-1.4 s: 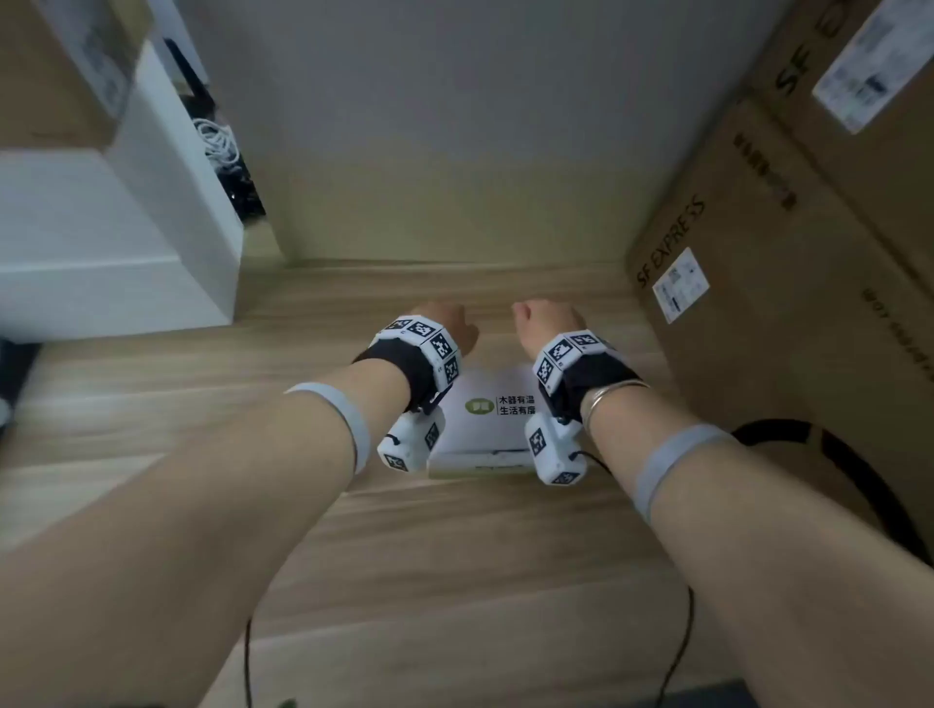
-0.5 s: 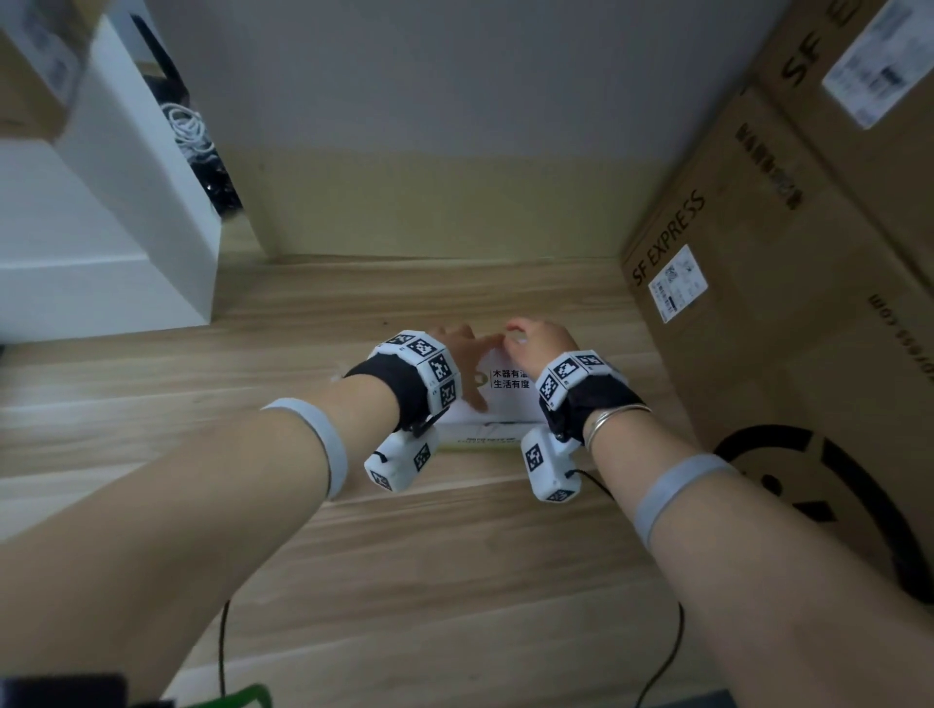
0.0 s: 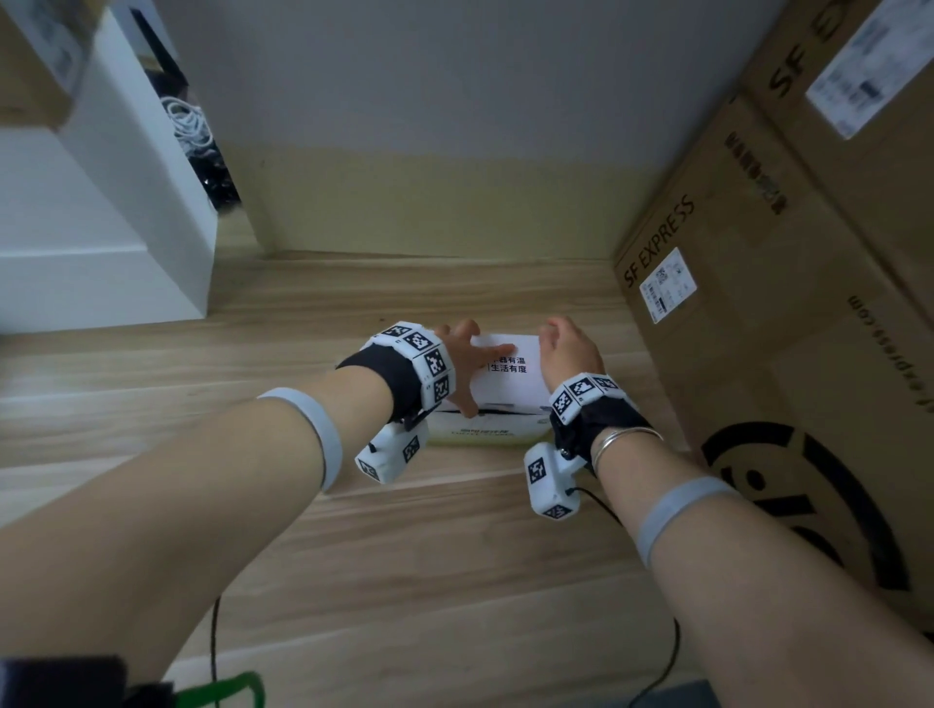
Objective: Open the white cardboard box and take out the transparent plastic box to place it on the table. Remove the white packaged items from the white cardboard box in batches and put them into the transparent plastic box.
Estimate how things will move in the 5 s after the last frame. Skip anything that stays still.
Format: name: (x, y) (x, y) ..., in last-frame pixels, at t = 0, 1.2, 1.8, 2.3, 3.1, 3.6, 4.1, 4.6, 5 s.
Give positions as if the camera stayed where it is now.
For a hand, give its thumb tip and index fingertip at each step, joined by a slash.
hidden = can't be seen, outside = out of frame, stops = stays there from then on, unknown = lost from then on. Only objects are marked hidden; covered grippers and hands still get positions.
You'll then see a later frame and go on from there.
white cardboard box: (493, 387) (490, 369) (486, 370) (493, 362) (493, 362) (493, 362) (493, 362) (494, 364) (520, 342)
transparent plastic box: hidden hidden hidden (356, 383) (317, 363) (334, 362) stops
left hand: (472, 414)/(511, 344) (456, 345)/(461, 303) (434, 354)/(421, 340) (353, 335)/(346, 337) (277, 281)/(293, 330) (306, 295)/(301, 299) (442, 349)/(431, 331) (430, 357)/(421, 355) (445, 356)/(454, 317)
right hand: (549, 325)/(549, 321) (554, 353)/(567, 317) (547, 381)/(558, 343) (408, 337)/(401, 329) (355, 306)/(357, 296) (399, 324)/(389, 322) (498, 345)/(481, 351) (504, 356)/(487, 352) (487, 368)/(499, 358)

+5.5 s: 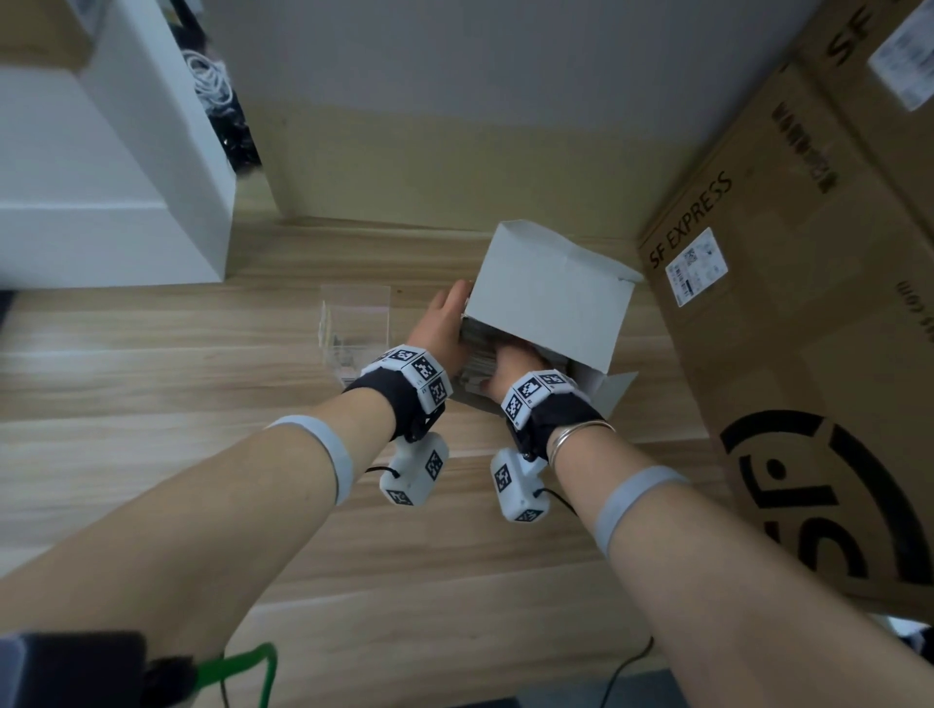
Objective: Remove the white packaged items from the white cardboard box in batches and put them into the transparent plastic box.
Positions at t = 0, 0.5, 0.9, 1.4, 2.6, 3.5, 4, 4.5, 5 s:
white cardboard box: (544, 324) (540, 322) (528, 316) (507, 329) (510, 325) (510, 325) (508, 338) (521, 326) (538, 325)
bundle of white wrapped sticks: hidden (481, 377) (485, 349) (499, 291) (360, 254) (362, 296) (364, 316) stops
left hand: (455, 334)/(471, 290) (452, 337)/(467, 292) (459, 335)/(455, 291) (441, 325)/(438, 302) (309, 291)/(336, 278) (389, 278)/(413, 256) (450, 324)/(435, 292) (451, 341)/(443, 321) (455, 334)/(460, 286)
right hand: (482, 378)/(487, 355) (493, 388)/(501, 376) (501, 364)/(495, 351) (475, 292)/(488, 287) (323, 232)/(323, 269) (439, 279)/(438, 281) (496, 320)/(491, 323) (498, 341)/(494, 326) (477, 363)/(482, 347)

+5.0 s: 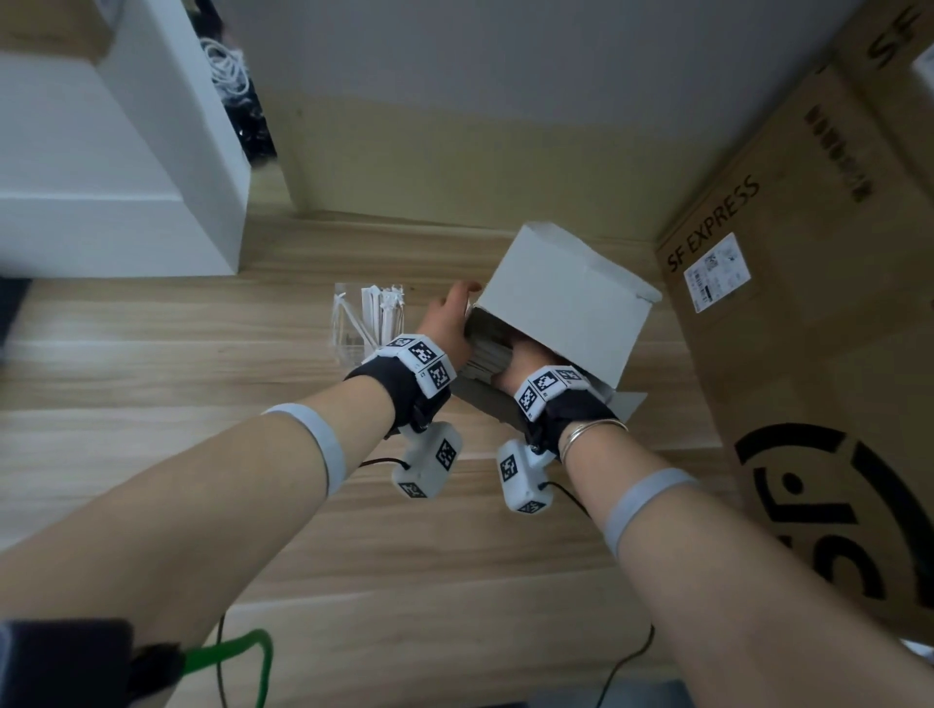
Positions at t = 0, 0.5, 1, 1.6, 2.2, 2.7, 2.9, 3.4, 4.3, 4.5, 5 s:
white cardboard box: (555, 330) (555, 332) (542, 325) (517, 338) (517, 327) stops
transparent plastic box: (368, 327) (368, 327) (368, 327) (368, 327) (363, 338) (359, 347) (361, 347) (359, 348) (362, 348) (365, 338) (365, 338)
bundle of white wrapped sticks: hidden (486, 373) (490, 349) (515, 300) (443, 243) (358, 262) (358, 266) (366, 318) stops
left hand: (469, 337)/(475, 287) (464, 337)/(476, 288) (456, 332)/(456, 291) (440, 334)/(441, 284) (372, 290)/(391, 251) (325, 297)/(351, 272) (327, 296)/(352, 273) (335, 290)/(354, 274) (349, 279)/(362, 277) (364, 274)/(381, 261) (455, 290)/(465, 265)
right hand: (490, 365)/(495, 348) (479, 387)/(496, 385) (495, 363)/(495, 367) (487, 301)/(490, 315) (416, 221)/(424, 249) (337, 240)/(340, 271) (338, 246)/(340, 274) (345, 286)/(349, 280) (382, 279)/(381, 287) (430, 262)/(415, 276) (507, 289)/(490, 301)

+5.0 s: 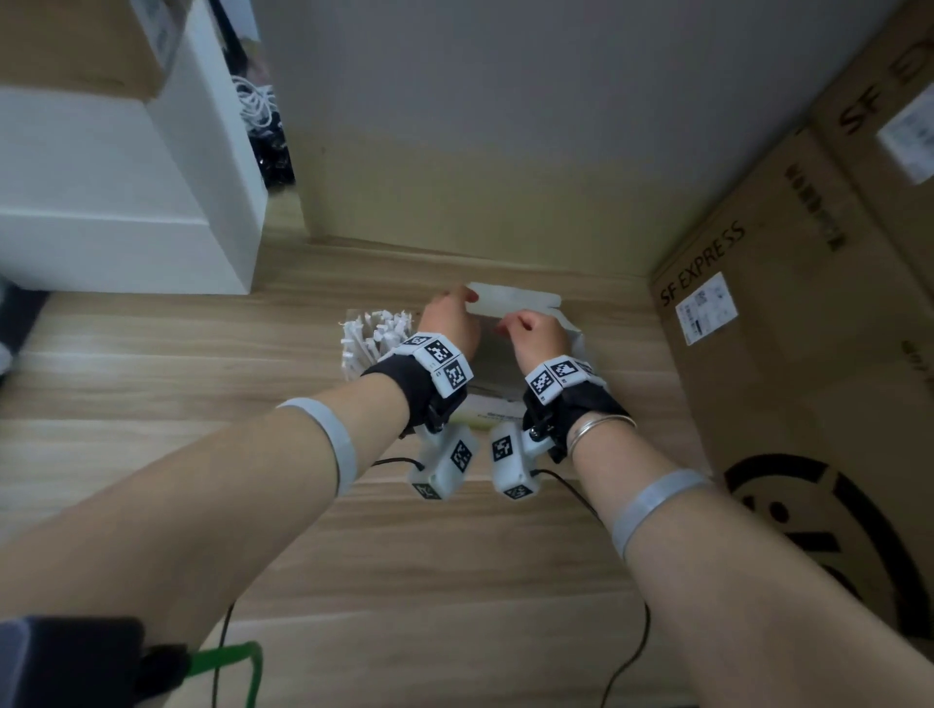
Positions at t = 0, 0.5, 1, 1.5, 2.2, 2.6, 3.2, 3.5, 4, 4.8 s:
white cardboard box: (522, 358) (517, 360) (544, 350) (554, 349) (552, 356) (554, 356) (545, 367) (526, 376) (523, 368) (523, 368)
bundle of white wrapped sticks: hidden hidden hidden hidden hidden (483, 401) (502, 358) (510, 337) (450, 269) (371, 270)
left hand: (461, 316)/(470, 293) (449, 343)/(431, 297) (473, 346)/(473, 329) (462, 360)/(478, 304) (461, 360)/(475, 301) (459, 362)/(472, 303) (464, 364)/(463, 329) (457, 365)/(455, 344) (391, 322)/(412, 282) (342, 321)/(361, 300)
right hand: (510, 317)/(492, 328) (524, 344)/(503, 353) (515, 372)/(510, 370) (496, 397)/(506, 375) (491, 413)/(496, 388) (490, 420)/(497, 399) (484, 374)/(490, 357) (486, 338)/(488, 345) (418, 253)/(420, 272) (342, 229)/(346, 258)

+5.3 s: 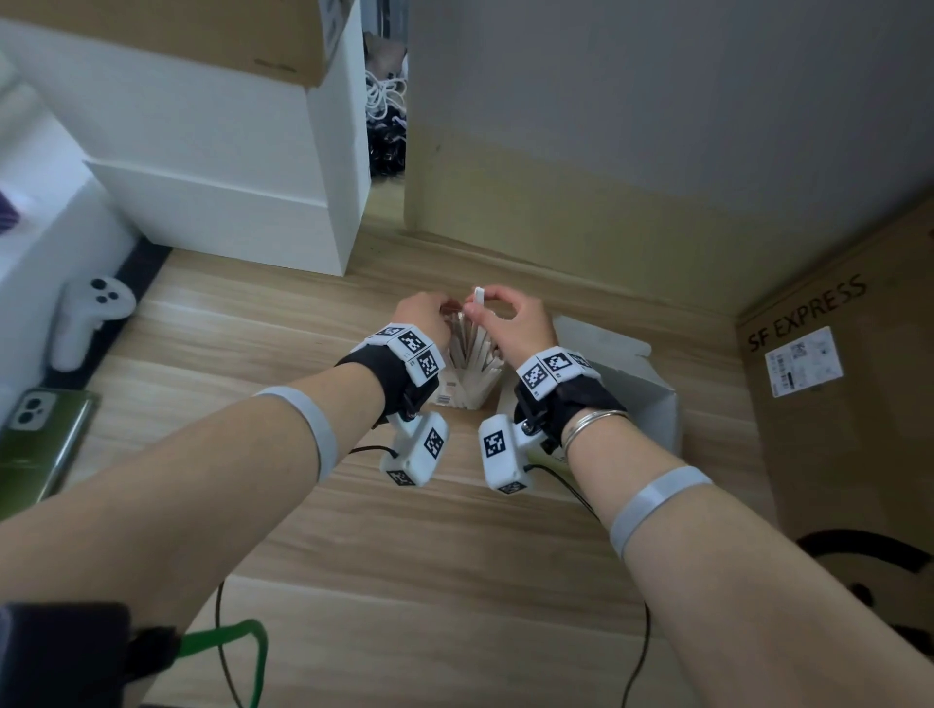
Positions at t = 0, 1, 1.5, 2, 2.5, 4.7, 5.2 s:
white cardboard box: (616, 388) (616, 388) (616, 388) (616, 388) (608, 408) (664, 382) (675, 387)
bundle of white wrapped sticks: (476, 333) (485, 357) hidden hidden hidden hidden hidden
left hand: (443, 315)/(456, 300) (459, 294)/(457, 303) (495, 316)/(486, 308) (564, 343)/(567, 321) (543, 385)/(530, 373) (572, 374)/(586, 332) (575, 379)/(593, 337)
right hand: (468, 305)/(468, 295) (489, 313)/(510, 322) (548, 339)/(556, 352) (594, 376)/(606, 392) (601, 392)/(586, 407) (583, 426)/(589, 408) unknown

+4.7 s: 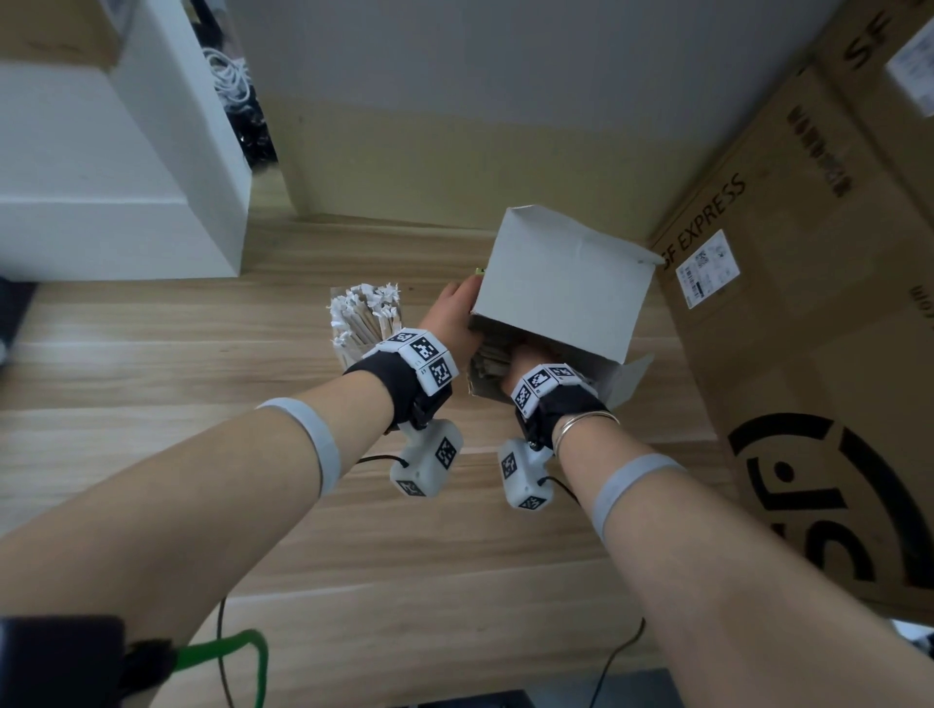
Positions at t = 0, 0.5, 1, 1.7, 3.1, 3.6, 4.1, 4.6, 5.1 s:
white cardboard box: (560, 312) (570, 314) (562, 316) (532, 328) (523, 323) stops
transparent plastic box: (366, 334) (366, 334) (366, 334) (366, 334) (366, 347) (365, 350) (371, 350) (381, 348) (381, 305)
bundle of white wrapped sticks: (492, 362) (492, 366) (492, 369) (509, 326) (364, 240) (386, 296) (372, 325) (385, 311) (387, 262)
left hand: (478, 325)/(486, 280) (481, 329)/(493, 283) (477, 330)/(488, 286) (462, 334)/(454, 303) (356, 301)/(363, 288) (346, 298)/(360, 281) (348, 287)/(363, 281) (358, 294)/(358, 276) (352, 232)/(338, 220)

